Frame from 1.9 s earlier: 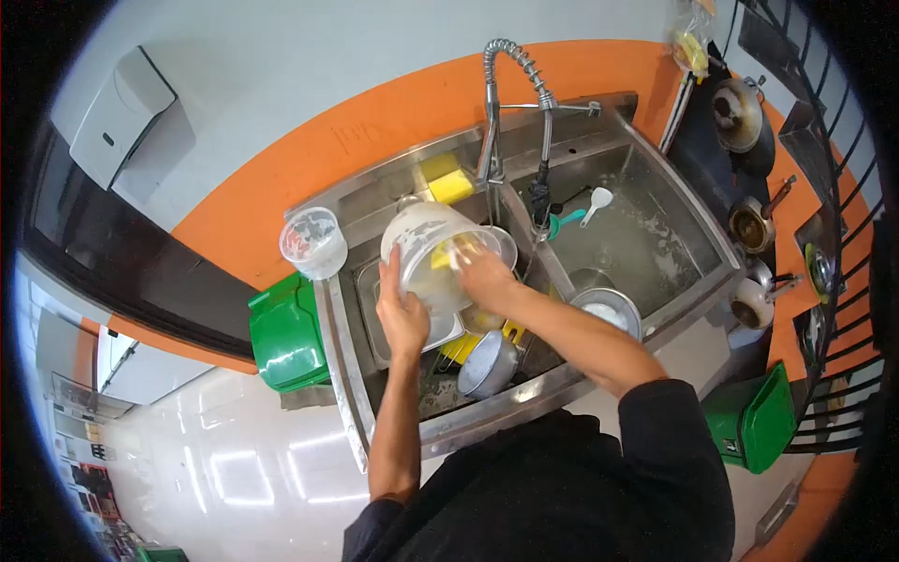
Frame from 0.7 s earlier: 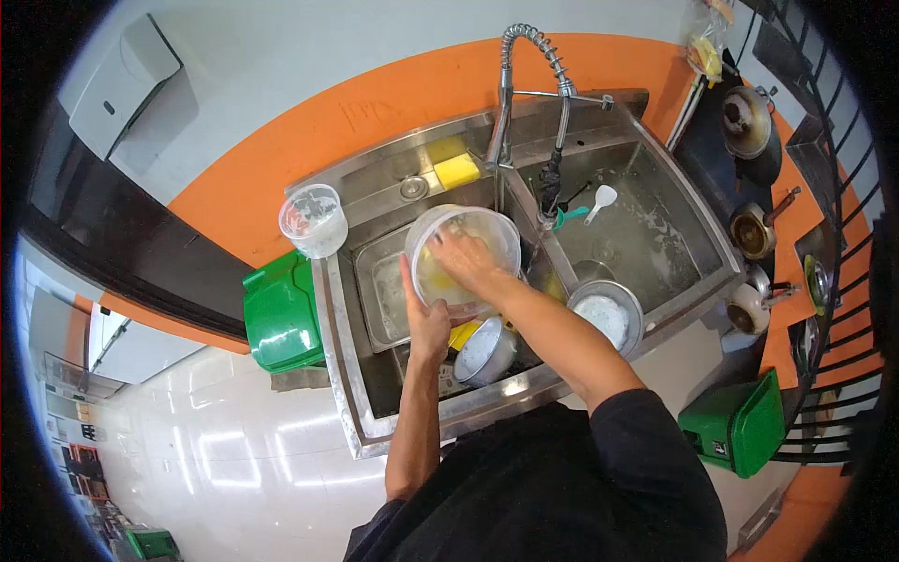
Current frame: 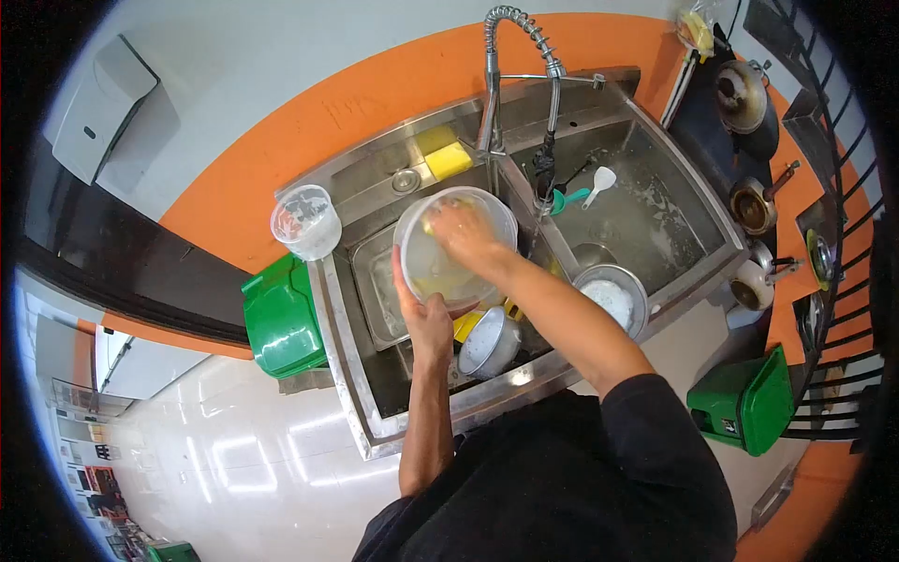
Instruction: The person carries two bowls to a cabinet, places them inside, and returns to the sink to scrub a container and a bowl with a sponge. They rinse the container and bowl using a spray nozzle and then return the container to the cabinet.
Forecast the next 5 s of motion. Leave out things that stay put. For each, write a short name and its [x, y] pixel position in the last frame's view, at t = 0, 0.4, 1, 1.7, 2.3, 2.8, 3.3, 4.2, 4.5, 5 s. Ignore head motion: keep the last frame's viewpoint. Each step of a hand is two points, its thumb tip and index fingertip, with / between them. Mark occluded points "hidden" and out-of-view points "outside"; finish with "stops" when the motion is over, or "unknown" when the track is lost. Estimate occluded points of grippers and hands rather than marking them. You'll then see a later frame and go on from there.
clear plastic container: [457, 249] [457, 242] [409, 232] [417, 290] [429, 306] [435, 302] [402, 268] [439, 315] [436, 334] [422, 325]
yellow sponge: [435, 222] [445, 210] [438, 282] [480, 287] [434, 263] [427, 242] [415, 235] [422, 283] [438, 300] [407, 297]
left hand: [442, 297]/[396, 244] [446, 293]/[403, 238] [403, 282]/[357, 247] [378, 311]/[389, 298] [370, 306]/[386, 316] [368, 298]/[382, 288] [379, 294]/[385, 281] [382, 286]/[394, 315] [389, 284]/[400, 312] [366, 282]/[380, 317]
right hand: [435, 233]/[431, 231] [435, 233]/[428, 215] [440, 285]/[441, 273] [471, 289]/[465, 263] [434, 274]/[428, 251] [431, 253]/[418, 243] [388, 276]/[370, 249] [404, 262]/[417, 266] [404, 272]/[413, 271] [382, 274]/[394, 274]

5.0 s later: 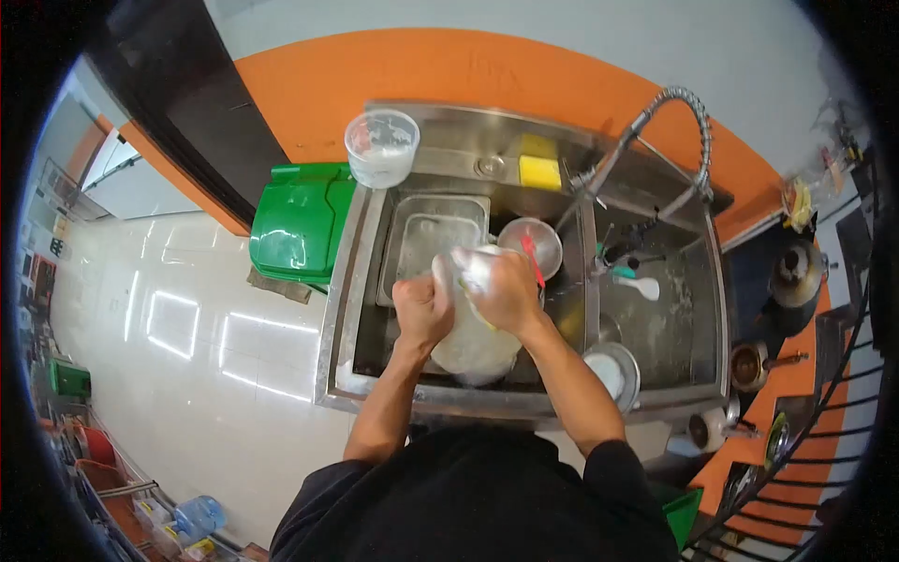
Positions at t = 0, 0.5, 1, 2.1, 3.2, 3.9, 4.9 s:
clear plastic container: [475, 326] [487, 320] [475, 321] [436, 283] [469, 333] [489, 364] [469, 347]
yellow sponge: [475, 291] [481, 285] [510, 264] hidden [482, 306] [456, 360] [435, 362]
left hand: [446, 255]/[436, 294] [442, 266]/[437, 301] [404, 264]/[426, 284] [385, 275]/[399, 273] [431, 339]/[447, 326] [461, 370]/[448, 330] [439, 376]/[436, 331]
right hand: [465, 257]/[472, 262] [470, 253]/[471, 252] [502, 232]/[487, 240] [434, 277]/[429, 249] [481, 251]/[475, 266] [468, 358]/[466, 355] [447, 377]/[449, 373]

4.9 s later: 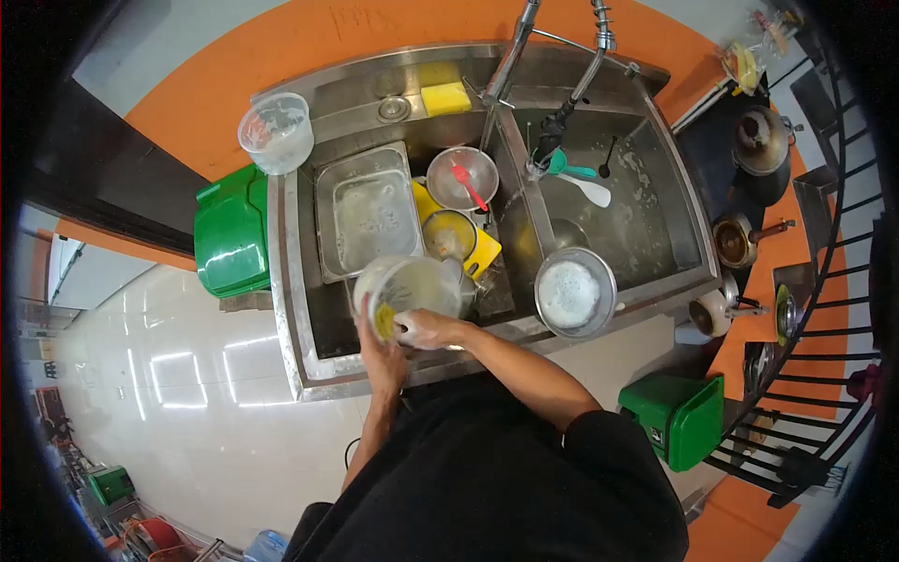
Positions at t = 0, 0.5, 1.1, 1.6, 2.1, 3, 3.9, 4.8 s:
clear plastic container: [409, 296] [373, 229] [317, 285] [313, 277] [351, 264] [451, 234] [459, 258] [426, 229]
yellow sponge: [386, 322] [366, 269] [454, 188] [452, 173] stops
black and chrome spray nozzle: [549, 138] [549, 138] [549, 138] [549, 138] [549, 138] [510, 169] [490, 191] [451, 187]
left hand: [389, 336]/[368, 291] [367, 283]/[336, 242] [326, 309]/[283, 310] [315, 315]/[272, 305] [346, 302]/[310, 276] [430, 251]/[420, 231] [438, 262]/[431, 223] [418, 242]/[416, 237]
right hand: [401, 334]/[404, 329] [388, 267]/[377, 257] [449, 194]/[451, 190] [489, 123]/[503, 114] [473, 79]/[492, 80] [509, 109]/[508, 132] [507, 125]/[499, 159] [497, 97]/[488, 137]

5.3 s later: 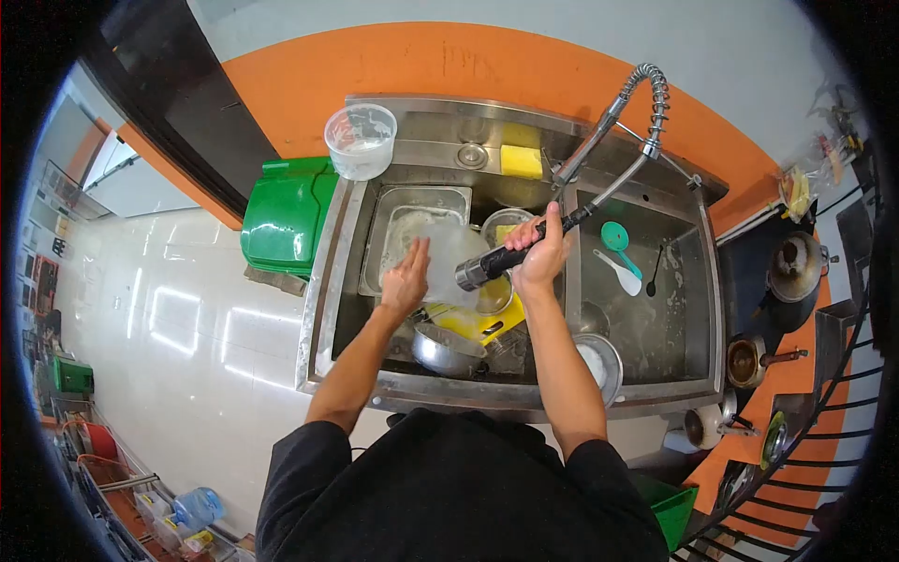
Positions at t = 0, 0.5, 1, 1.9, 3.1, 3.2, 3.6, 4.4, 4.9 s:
clear plastic container: [452, 264] [462, 251] [443, 242] [436, 245] [433, 260] [432, 258] [443, 258] [426, 232] [414, 240]
black and chrome spray nozzle: [497, 261] [520, 239] [500, 243] [490, 229] [470, 222] [483, 209] [465, 226] [492, 227] [453, 247]
left hand: [425, 267]/[432, 237] [446, 274]/[447, 250] [423, 267]/[421, 254] [437, 275]/[430, 256] [405, 277]/[431, 243] [400, 281]/[427, 247] [417, 265]/[439, 243] [423, 264]/[409, 230] [412, 264]/[423, 257]
right hand: [557, 199]/[540, 232] [570, 197]/[544, 223] [563, 196]/[536, 221] [565, 176]/[534, 198] [548, 170]/[515, 189] [556, 160]/[522, 180] [532, 163]/[501, 190] [542, 179]/[512, 201] [525, 178]/[495, 202]

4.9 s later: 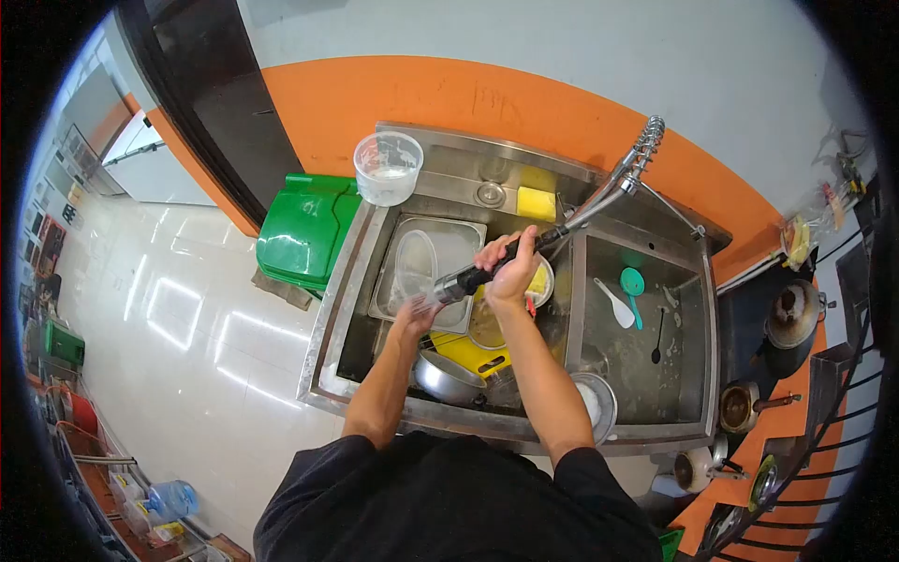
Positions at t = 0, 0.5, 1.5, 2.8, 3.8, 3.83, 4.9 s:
clear plastic container: [428, 270] [438, 278] [453, 281] [465, 258] [458, 280] [467, 285] [454, 291]
black and chrome spray nozzle: [469, 280] [509, 254] [472, 270] [461, 293] [487, 275] stops
left hand: [425, 292]/[435, 287] [434, 303]/[413, 267] [426, 295]/[437, 261] [451, 274]/[431, 261] [448, 297]/[435, 278] [451, 300]/[438, 281] [435, 311]/[424, 286]
right hand: [543, 223]/[514, 242] [571, 223]/[535, 238] [540, 211]/[516, 227] [527, 216]/[502, 248] [548, 219]/[521, 243] [545, 221]/[518, 245] [552, 228]/[527, 246]

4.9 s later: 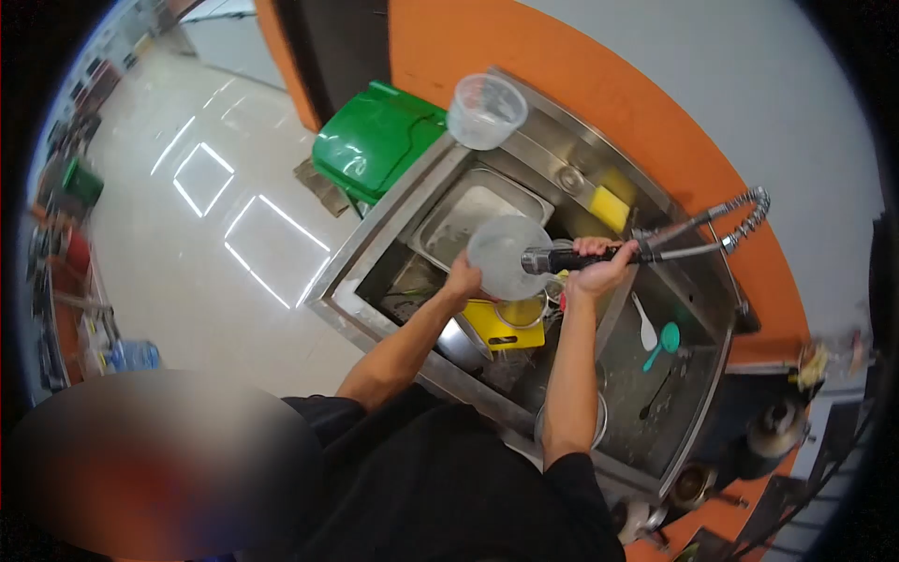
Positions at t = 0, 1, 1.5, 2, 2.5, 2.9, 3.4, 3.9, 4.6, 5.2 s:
clear plastic container: [510, 257] [525, 238] [520, 274] [544, 260] [544, 274] [366, 353] [396, 465] outside outside [247, 549]
black and chrome spray nozzle: [559, 260] [627, 295] [627, 295] [627, 295] hidden hidden hidden hidden hidden hidden
left hand: [484, 269]/[481, 240] [467, 267]/[508, 243] [461, 281]/[498, 284] [446, 322]/[458, 290] outside outside outside outside unknown
right hand: [639, 241]/[608, 247] [502, 265]/[497, 265] [510, 277]/[510, 263] [529, 271]/[519, 255] [498, 294]/[477, 271] [367, 384]/[334, 374] [402, 469]/[410, 461] outside outside/[325, 559] [250, 558]/[256, 545]

